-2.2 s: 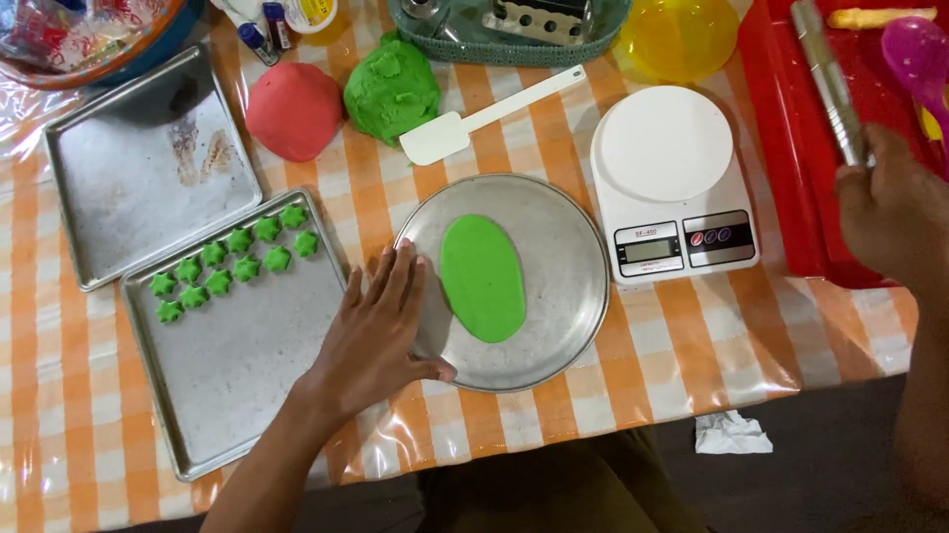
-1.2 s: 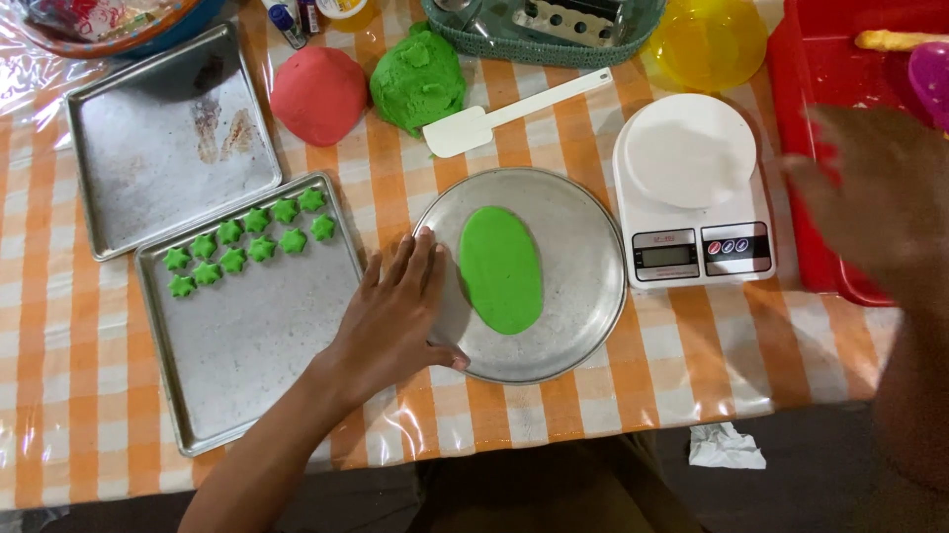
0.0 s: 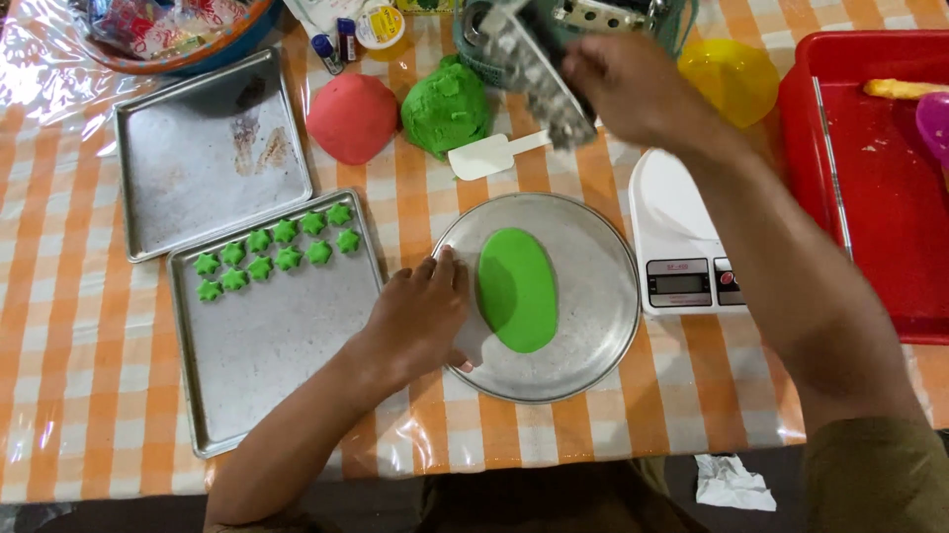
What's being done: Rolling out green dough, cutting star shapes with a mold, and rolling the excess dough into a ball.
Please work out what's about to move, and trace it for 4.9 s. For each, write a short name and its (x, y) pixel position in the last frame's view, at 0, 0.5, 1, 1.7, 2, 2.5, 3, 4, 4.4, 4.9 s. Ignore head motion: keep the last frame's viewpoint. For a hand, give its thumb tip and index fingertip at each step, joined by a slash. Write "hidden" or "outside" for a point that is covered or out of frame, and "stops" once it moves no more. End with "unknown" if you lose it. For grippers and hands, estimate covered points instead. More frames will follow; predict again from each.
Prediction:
metal star mold with black handle: (537, 77) (552, 192) (535, 280) (521, 287) stops
left hand: (463, 375)/(459, 264) (487, 334)/(467, 267) (483, 325)/(465, 279) (476, 324)/(463, 271) (469, 324)/(462, 265) (464, 364)/(466, 266) (461, 322)/(451, 275) (463, 329)/(455, 278) (457, 320)/(454, 275) (455, 316)/(455, 272)
right hand: (568, 62)/(568, 96) (563, 185)/(531, 195) (524, 281)/(529, 282) (508, 271)/(514, 291) (507, 271)/(517, 290) (485, 266)/(506, 227) (506, 263)/(513, 243) (504, 267)/(506, 239) (516, 260)/(519, 233) (518, 266)/(519, 232)

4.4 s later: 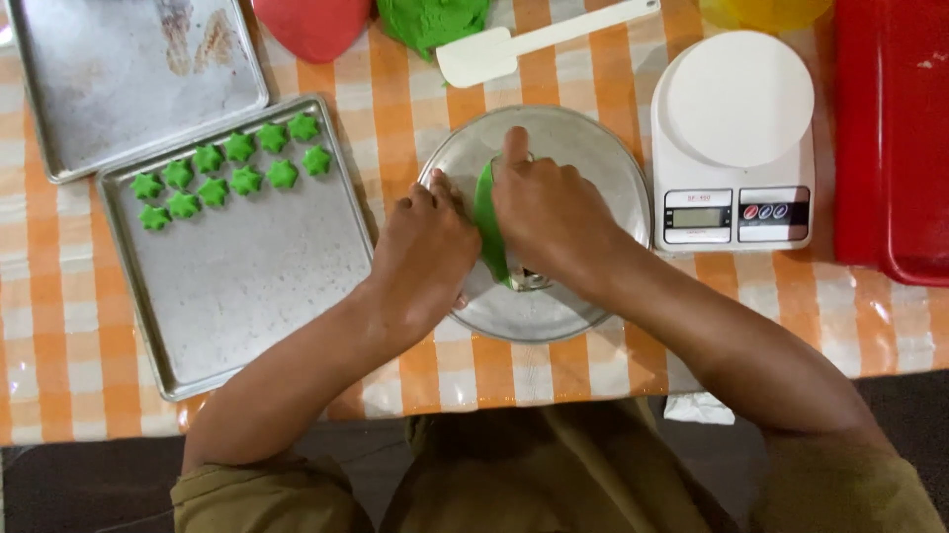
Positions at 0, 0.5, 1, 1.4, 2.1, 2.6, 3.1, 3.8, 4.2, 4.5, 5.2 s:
left hand: (449, 254)/(446, 202) (447, 250)/(446, 198) (451, 255)/(447, 205) (454, 254)/(442, 204) (444, 250)/(443, 202) (457, 271)/(449, 205) (461, 208)/(477, 161) (445, 267)/(478, 170) (451, 267)/(480, 168) (450, 270)/(478, 170) (489, 191)/(489, 172)

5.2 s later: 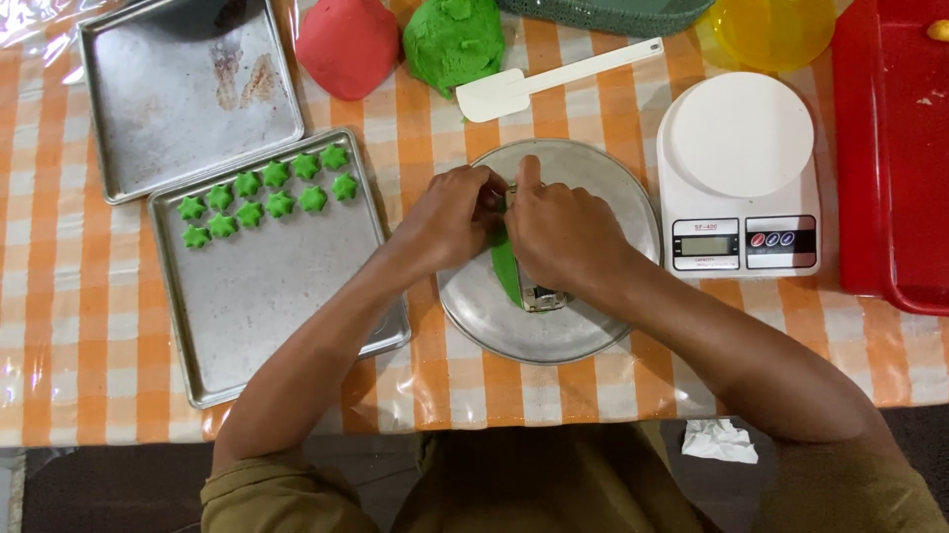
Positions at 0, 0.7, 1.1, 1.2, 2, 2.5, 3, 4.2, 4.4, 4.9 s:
rolled piece of green dough: (504, 256) (504, 251) (501, 250) (502, 250) (498, 247) (495, 239) (490, 257) (506, 325) (556, 360) (571, 262)
left hand: (504, 218)/(504, 199) (477, 216)/(480, 208) (493, 226)/(490, 209) (489, 231)/(489, 216) (497, 203)/(494, 195) (461, 160)/(461, 155) (423, 134)/(425, 117) (457, 340)/(485, 355) (538, 400)/(544, 377) (570, 264)/(569, 226)
right hand: (520, 202)/(532, 180) (519, 207)/(532, 185) (518, 206)/(531, 183) (518, 206)/(531, 182) (518, 206)/(531, 183) (517, 206)/(530, 182) (518, 207)/(531, 184) (513, 206)/(530, 182) (510, 204)/(529, 176) (556, 155)/(528, 159)

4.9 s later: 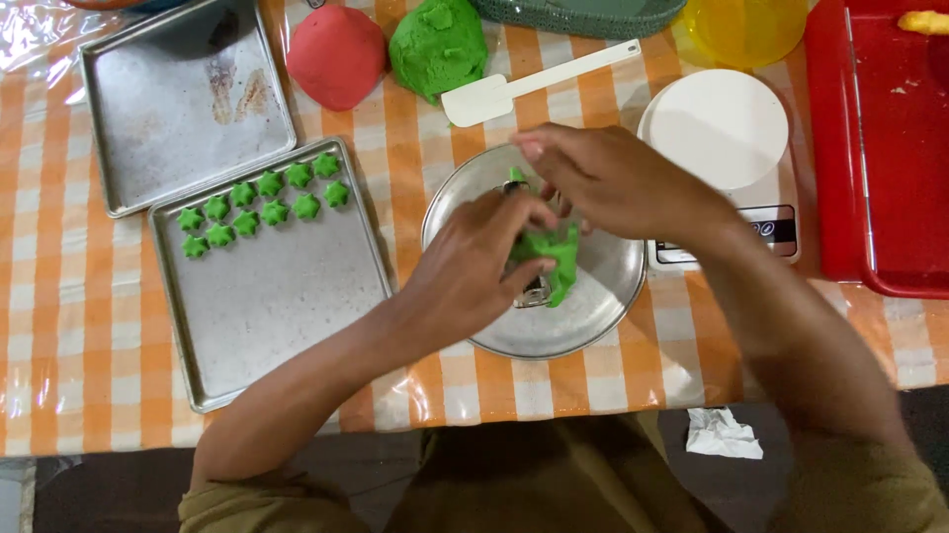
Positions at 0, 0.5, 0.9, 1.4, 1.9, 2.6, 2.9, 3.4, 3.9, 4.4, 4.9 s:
rolled piece of green dough: (555, 256) (583, 250) (620, 166) (561, 229) (576, 192) (543, 67) (519, 79) (542, 88) (556, 106) (570, 130) (568, 85)
left hand: (553, 258)/(551, 221) (550, 262)/(561, 213) (550, 280)/(536, 187) (548, 281)/(537, 185) (545, 289)/(535, 190) (528, 205)/(497, 138) (504, 141)/(488, 102) (518, 113)/(507, 72) (531, 132)/(507, 89) (587, 181)/(547, 138) (513, 164)/(494, 140)
right hand: (535, 153)/(510, 158) (592, 228)/(567, 219) (633, 118)/(600, 87) (556, 286)/(558, 233) (574, 221)/(582, 208) (540, 65)/(571, 37) (549, 46)/outside (548, 44)/(507, 47) (564, 27)/(503, 60) (549, 51)/(522, 119) (540, 87)/(555, 66)

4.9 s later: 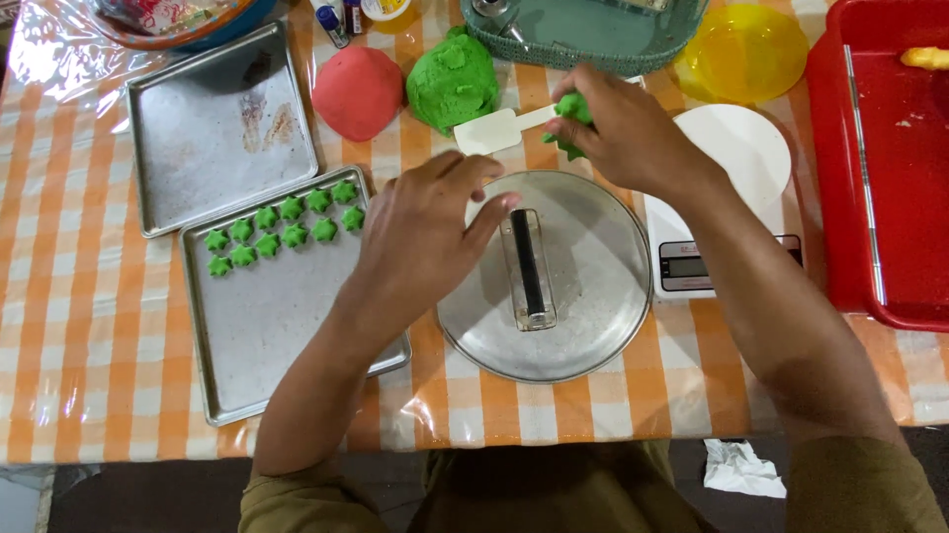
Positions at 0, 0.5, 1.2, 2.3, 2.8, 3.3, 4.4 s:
metal star mold with black handle: (528, 268) (528, 268) (527, 268) (527, 263) (534, 250) (545, 250) (562, 256)
rolled piece of green dough: (571, 123) (564, 153) (573, 153) stops
green dough star: hidden hidden hidden (535, 278) (545, 266) (553, 263) (572, 270)
left hand: (517, 197)/(500, 173) (475, 299)/(481, 217) (476, 255)/(467, 239) (478, 238)/(471, 246) (471, 247)/(475, 237) (488, 261)/(522, 250) (526, 262)/(552, 245)
right hand: (546, 123)/(561, 104) (561, 172)/(548, 136) (503, 245)/(503, 226) (515, 234)/(506, 215) (533, 216)/(517, 191) (532, 209)/(518, 191) (550, 215)/(531, 201)

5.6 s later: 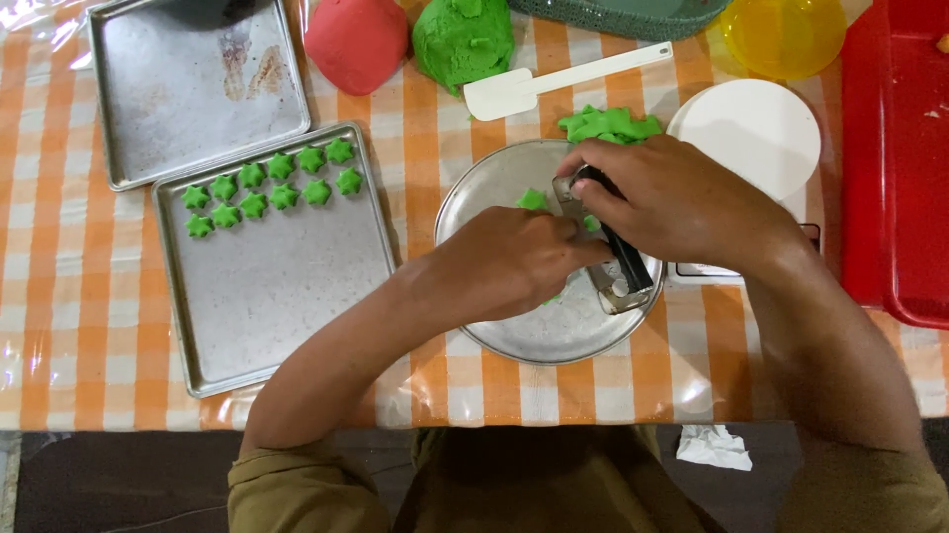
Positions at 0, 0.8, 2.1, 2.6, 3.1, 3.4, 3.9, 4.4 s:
metal star mold with black handle: (605, 238) (607, 241) (604, 148) (601, 54) outside outside stops
left hand: (556, 260)/(595, 255) (556, 268)/(586, 267) (456, 259)/(475, 267) (484, 258)/(483, 248) (487, 274)/(478, 250) (513, 221)/(519, 178) (526, 221)/(523, 196) (522, 203)/(525, 185)
right hand: (582, 185)/(565, 180) (580, 183)/(566, 178) (607, 135)/(597, 77) unknown

